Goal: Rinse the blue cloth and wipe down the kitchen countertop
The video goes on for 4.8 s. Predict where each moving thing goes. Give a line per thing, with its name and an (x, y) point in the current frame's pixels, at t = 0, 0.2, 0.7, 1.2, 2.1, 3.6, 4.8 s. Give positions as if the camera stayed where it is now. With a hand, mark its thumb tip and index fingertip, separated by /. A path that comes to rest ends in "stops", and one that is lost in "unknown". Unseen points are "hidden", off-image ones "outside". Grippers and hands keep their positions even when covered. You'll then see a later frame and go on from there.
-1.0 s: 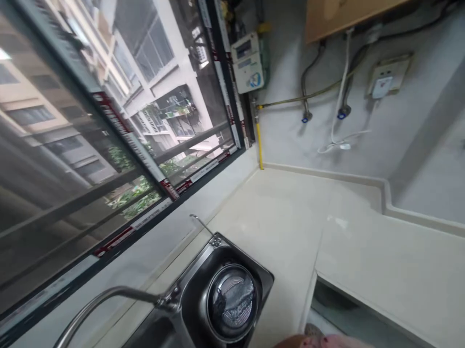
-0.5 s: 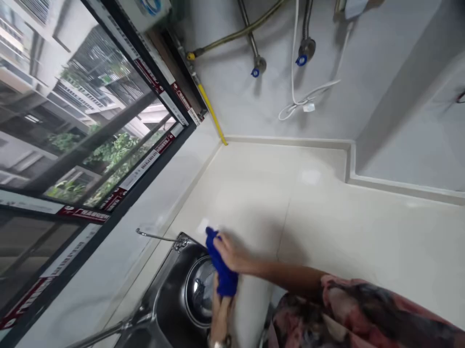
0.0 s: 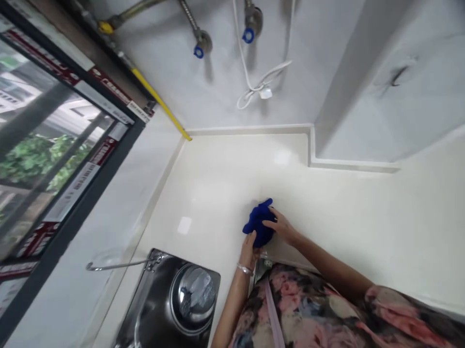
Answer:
blue cloth: (260, 223) (270, 223) (303, 205) (310, 201) (287, 149) (260, 201) (257, 201)
left hand: (254, 230)/(260, 235) (255, 221)/(257, 226) (263, 226)/(260, 223) (209, 211)/(202, 207) (202, 213)/(193, 210) (225, 188)/(227, 189) (236, 195)/(237, 188)
right hand: (265, 221)/(267, 210) (273, 214)/(276, 208) (333, 205)/(348, 192) (297, 209)/(302, 195) (271, 152)/(278, 142) (281, 187)/(281, 184) (281, 190)/(277, 185)

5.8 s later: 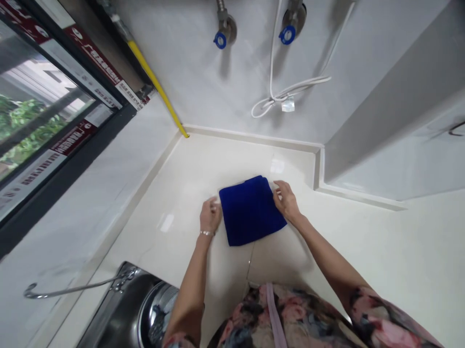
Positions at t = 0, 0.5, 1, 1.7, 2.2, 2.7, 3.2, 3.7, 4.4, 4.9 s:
blue cloth: (251, 211) (249, 210) (257, 228) (255, 218) (260, 217) (289, 168) (233, 154) (239, 212) (295, 156) (274, 206)
left hand: (219, 207)/(218, 201) (232, 238)/(236, 235) (231, 267)/(237, 261) (219, 216)/(218, 207) (200, 225)/(191, 218) (198, 225)/(189, 218) (198, 229)/(189, 221) (196, 224)/(187, 218) (198, 222)/(188, 217) (199, 222)/(190, 215)
right hand: (275, 194)/(272, 183) (280, 217)/(274, 216) (298, 251)/(290, 249) (287, 202)/(282, 194) (244, 227)/(236, 215) (277, 165)/(279, 155) (216, 158)/(217, 149) (226, 226)/(218, 213) (283, 157)/(284, 149) (256, 212)/(257, 196)

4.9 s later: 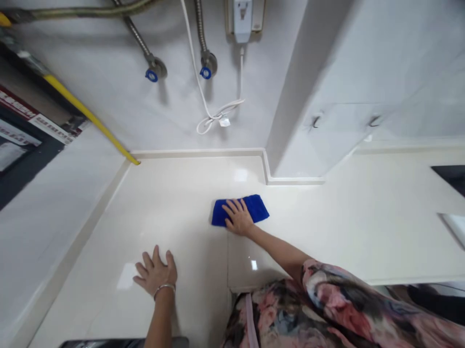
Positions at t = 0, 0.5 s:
blue cloth: (240, 210) (322, 226)
right hand: (225, 221)/(223, 206) (306, 227)/(303, 212)

